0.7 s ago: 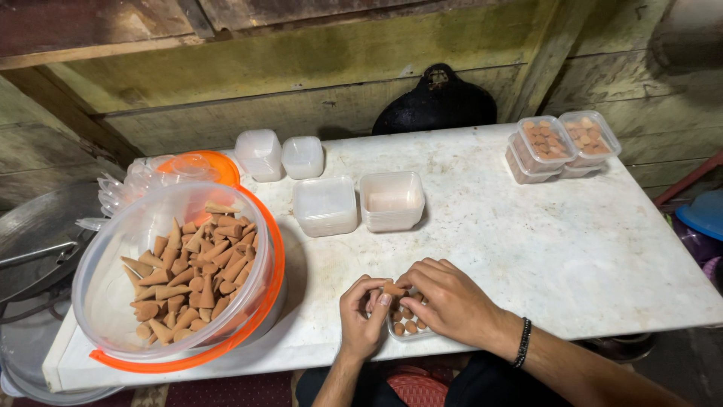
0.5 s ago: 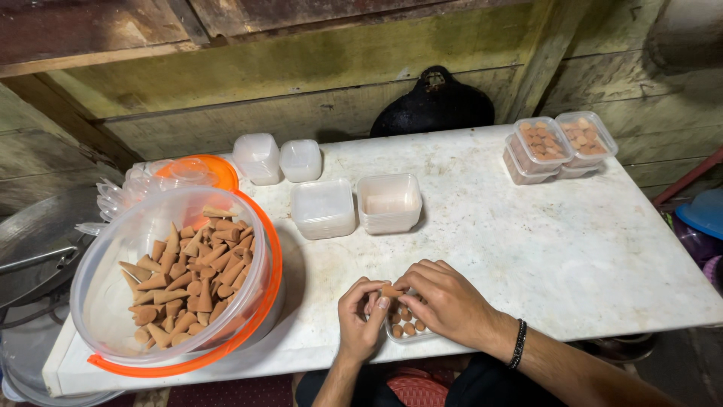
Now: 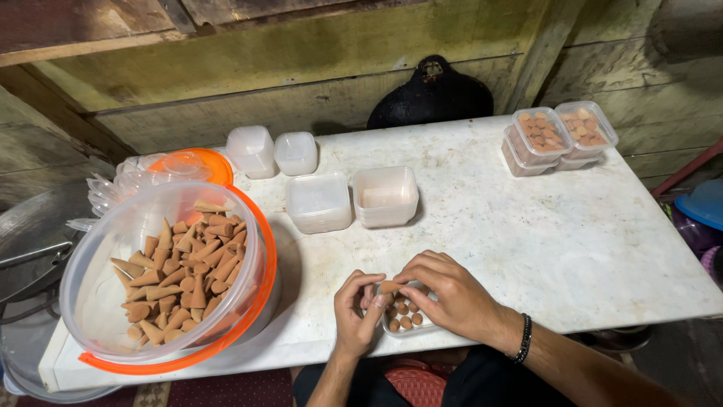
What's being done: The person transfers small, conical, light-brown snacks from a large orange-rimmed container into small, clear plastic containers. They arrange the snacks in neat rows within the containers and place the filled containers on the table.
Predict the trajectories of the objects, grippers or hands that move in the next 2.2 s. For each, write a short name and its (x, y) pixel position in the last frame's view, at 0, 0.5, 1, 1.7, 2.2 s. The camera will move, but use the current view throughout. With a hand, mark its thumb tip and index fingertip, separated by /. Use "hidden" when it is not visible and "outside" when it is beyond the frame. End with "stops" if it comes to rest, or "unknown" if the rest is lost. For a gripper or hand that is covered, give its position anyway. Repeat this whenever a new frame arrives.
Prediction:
light-brown cone snack: (389, 287) (431, 287) hidden hidden hidden
left hand: (382, 295)/(386, 280) (403, 324)/(368, 262) (425, 344)/(389, 268) stops
right hand: (400, 291)/(397, 282) (443, 291)/(435, 278) (429, 319)/(436, 317) (421, 315)/(437, 319) (428, 322)/(439, 319)

